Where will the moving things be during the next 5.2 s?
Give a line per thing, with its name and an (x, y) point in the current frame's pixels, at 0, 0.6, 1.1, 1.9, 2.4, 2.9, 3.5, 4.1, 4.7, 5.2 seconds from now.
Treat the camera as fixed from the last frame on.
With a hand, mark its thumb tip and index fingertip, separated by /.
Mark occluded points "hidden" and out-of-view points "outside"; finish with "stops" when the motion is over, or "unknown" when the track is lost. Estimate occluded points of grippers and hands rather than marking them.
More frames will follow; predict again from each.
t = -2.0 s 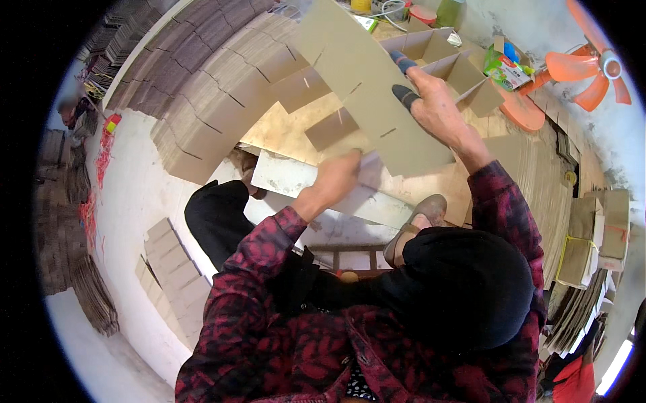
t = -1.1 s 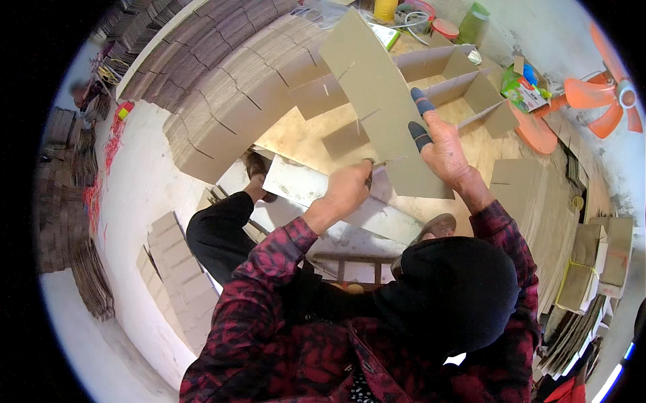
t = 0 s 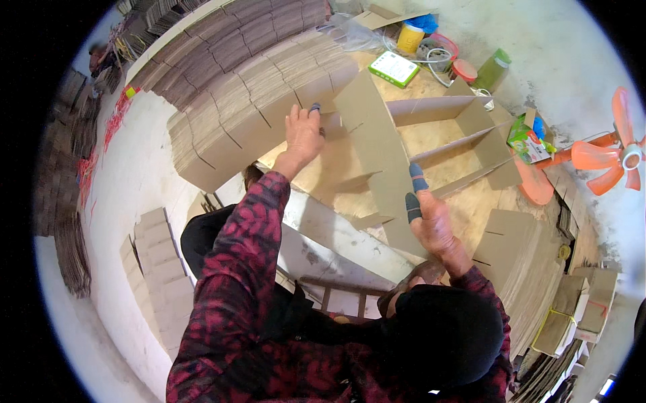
cardboard divider grid: (416, 157) (413, 162) (413, 163) (407, 164) (426, 174) (431, 173) (375, 185) (347, 197) (351, 194) (371, 178)
short slotted cardboard sheet: (382, 161) (385, 171) (380, 174) (373, 175) (375, 193) (367, 187) (309, 194) stops
short slotted cardboard sheet: hidden hidden hidden hidden hidden (508, 261) (460, 159) (389, 168) (374, 171) (351, 182)
left hand: (319, 128)/(316, 116) (326, 152)/(329, 146) (328, 154)/(331, 147) (359, 235)/(364, 223) (370, 243)/(376, 229) (393, 223)/(392, 217) (358, 238)/(355, 235) (358, 239)/(356, 236) stops
right hand: (416, 215)/(414, 174) (419, 218)/(413, 177) (407, 218)/(404, 201) (394, 190)/(387, 177) (407, 218)/(408, 203) (510, 299)/(524, 291) (497, 171)/(495, 171) (433, 184)/(428, 153) (409, 192)/(396, 169) (384, 213)/(376, 197)

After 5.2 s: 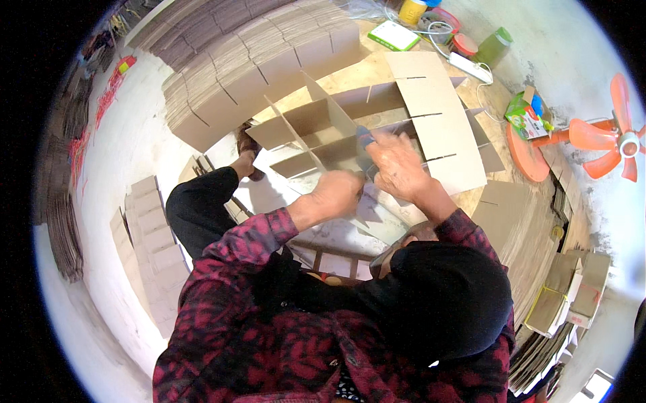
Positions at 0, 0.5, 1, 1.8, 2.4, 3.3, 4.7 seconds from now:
cardboard divider grid: (368, 131) (376, 132) (382, 130) (370, 143) (374, 141) (383, 149) (356, 147)
short slotted cardboard sheet: (303, 146) (305, 146) (303, 142) (300, 159) (300, 160) hidden hidden
short slotted cardboard sheet: (439, 119) (439, 119) (441, 115) (422, 117) (390, 129) (369, 144) (363, 137)
short slotted cardboard sheet: hidden hidden hidden hidden hidden (502, 227) (411, 131)
left hand: (350, 198)/(354, 188) (348, 195)/(350, 188) (387, 185)/(389, 177) (391, 189)/(392, 182) (390, 192)/(389, 182) (348, 199)/(352, 192) (406, 192)/(408, 183)
right hand: (382, 165)/(374, 148) (398, 174)/(394, 164) (473, 130)/(477, 124) (465, 142)/(453, 118) (424, 162)/(422, 155) (508, 261)/(513, 258) (447, 163)/(441, 151)

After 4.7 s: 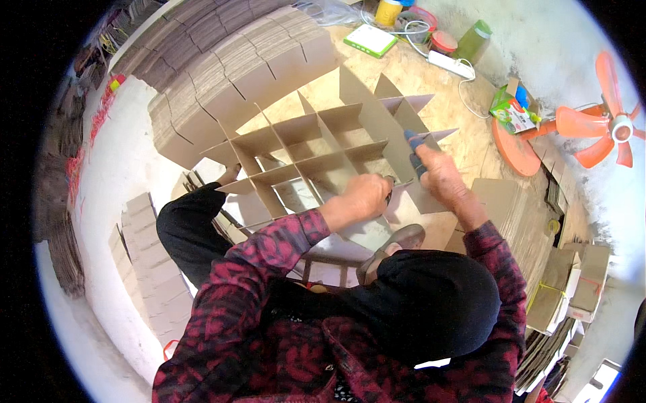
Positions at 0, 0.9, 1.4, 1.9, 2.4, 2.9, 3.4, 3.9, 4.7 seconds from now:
cardboard divider grid: (333, 156) (370, 200) (380, 143) (115, 215) (147, 188) stops
short slotted cardboard sheet: hidden hidden hidden hidden (556, 204) (388, 33) (335, 20) (368, 28) (390, 48)
long slotted cardboard strip: hidden hidden hidden hidden hidden (261, 67) (270, 80) (275, 74) (319, 105)
left hand: (385, 198)/(387, 188) (320, 202)/(332, 189) (289, 144)/(300, 135) (128, 251)/(110, 242) (184, 162)/(177, 151) (287, 62)/(290, 51) (291, 68)/(291, 61) (266, 50)/(269, 49) (354, 100)/(360, 96)
right hand: (423, 166)/(416, 154) (379, 217)/(376, 205) (474, 277)/(483, 272) (482, 279)/(491, 276) (507, 272)/(516, 270) (417, 102)/(421, 81) (363, 77)/(369, 33) (382, 83)/(399, 37) (404, 113)/(410, 72)

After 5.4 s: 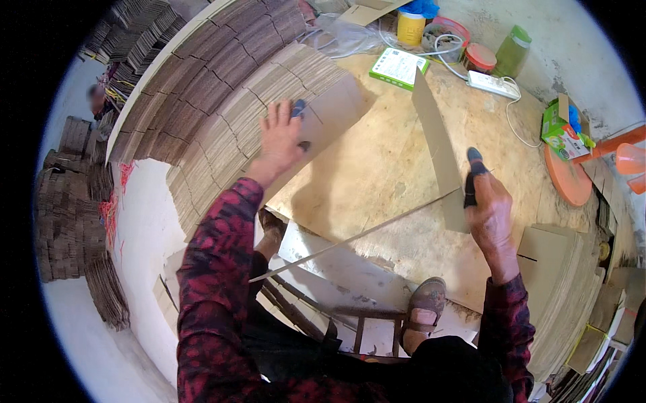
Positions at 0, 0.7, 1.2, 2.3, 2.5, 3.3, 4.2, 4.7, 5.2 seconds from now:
short slotted cardboard sheet: (439, 146) (433, 130) (454, 149) (448, 180) (470, 173) (475, 187) (467, 194) (446, 176) (443, 169)
long slotted cardboard strip: (358, 237) (373, 237) (387, 249) (380, 252) (410, 259) (444, 273) (401, 275) (377, 260) (380, 270)
long slotted cardboard strip: (273, 141) (359, 174) (370, 193) (373, 221) (421, 205) (435, 239) (396, 248) (372, 232) (374, 240)
long slotted cardboard strip: hidden hidden hidden hidden hidden hidden (308, 128) (307, 159) (314, 191)
left hand: (302, 135)/(299, 113) (378, 147)/(377, 142) (399, 168)/(404, 163) (408, 198)/(413, 186) (413, 198)/(420, 189) (316, 115)/(315, 93) (281, 109)/(281, 99) (314, 137)/(317, 132) (361, 161)/(366, 154)
right hand: (474, 188)/(474, 169) (472, 198)/(469, 142) (482, 215)/(481, 169) (471, 219)/(466, 187) (483, 230)/(487, 206) (465, 225)/(473, 211) (456, 216)/(455, 210) (462, 203)/(456, 173) (462, 202)/(459, 160)

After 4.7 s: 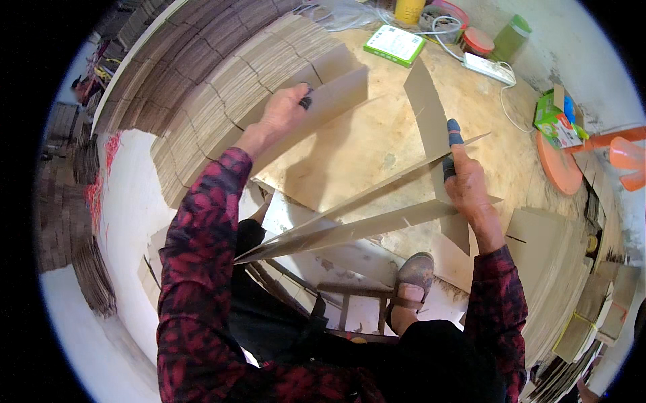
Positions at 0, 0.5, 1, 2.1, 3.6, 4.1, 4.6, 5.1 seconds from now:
short slotted cardboard sheet: (436, 146) (435, 135) (435, 151) (520, 140) (514, 133) (518, 135) (514, 128) (514, 128)
long slotted cardboard strip: (363, 229) (368, 237) (380, 246) (438, 230) (416, 236) (414, 233) (475, 220) (475, 220)
long slotted cardboard strip: (358, 199) (362, 205) (377, 210) (412, 174) (359, 209) (362, 205) (439, 175) (439, 175)
long slotted cardboard strip: (293, 126) (299, 157) (334, 153) (394, 126) (330, 175) (332, 173) (415, 122) (402, 120)
short slotted cardboard sheet: hidden hidden hidden (528, 264) (413, 161) (405, 167) (386, 172) (379, 179)
left hand: (302, 104)/(305, 99) (349, 127)/(355, 120) (400, 118)/(407, 109) (338, 267)/(338, 256) (375, 237)/(374, 232) (377, 238)/(380, 231) (347, 211)/(350, 192) (312, 158)/(306, 145)
right hand: (452, 174)/(446, 143) (453, 171)/(450, 128) (455, 184)/(451, 145) (515, 306)/(534, 293) (465, 204)/(469, 163) (458, 201)/(455, 160) (445, 225)/(442, 181) (438, 232)/(428, 197)

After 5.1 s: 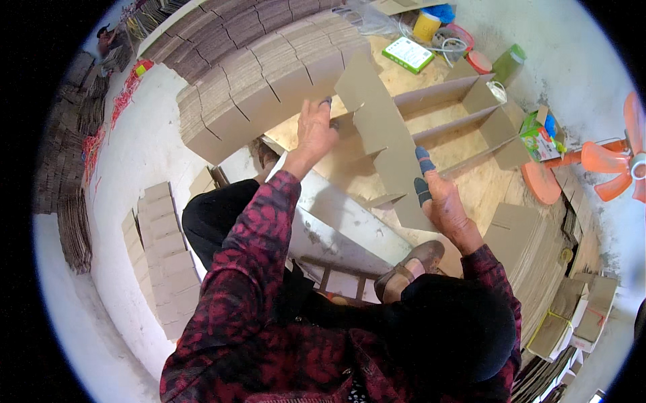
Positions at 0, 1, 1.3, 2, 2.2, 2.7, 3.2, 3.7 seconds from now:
short slotted cardboard sheet: (490, 111) (490, 111) (512, 136) (484, 147) (475, 151) (465, 149) (461, 148) (474, 153)
long slotted cardboard strip: (449, 169) (449, 169) (474, 181) (415, 219) (403, 223) (392, 220) (390, 228) (439, 211)
long slotted cardboard strip: (429, 134) (429, 134) (444, 144) (393, 181) (377, 186) (356, 190) (354, 192) (402, 175)
long slotted cardboard strip: (409, 103) (416, 108) (420, 109) (371, 146) (354, 151) (330, 155) (322, 157) (372, 142)
short slotted cardboard sheet: (386, 141) (386, 166) (383, 158) (314, 179) (314, 179) (313, 178) (315, 185) (316, 182)
short slotted cardboard sheet: hidden hidden (506, 258) (474, 175) (421, 157) (390, 161) (379, 165) (361, 177)
left hand: (333, 122)/(331, 110) (361, 138)/(361, 121) (420, 196)/(419, 186) (361, 223)/(363, 219) (364, 224)/(365, 220) (366, 230)/(369, 224) (369, 238)/(368, 230) (363, 233)/(365, 224)
right hand: (427, 192)/(422, 157) (456, 216)/(468, 202) (497, 291)/(516, 283) (500, 237)/(510, 218) (466, 203)/(471, 176) (438, 195)/(428, 166) (430, 196)/(416, 173) (397, 218)/(392, 203)

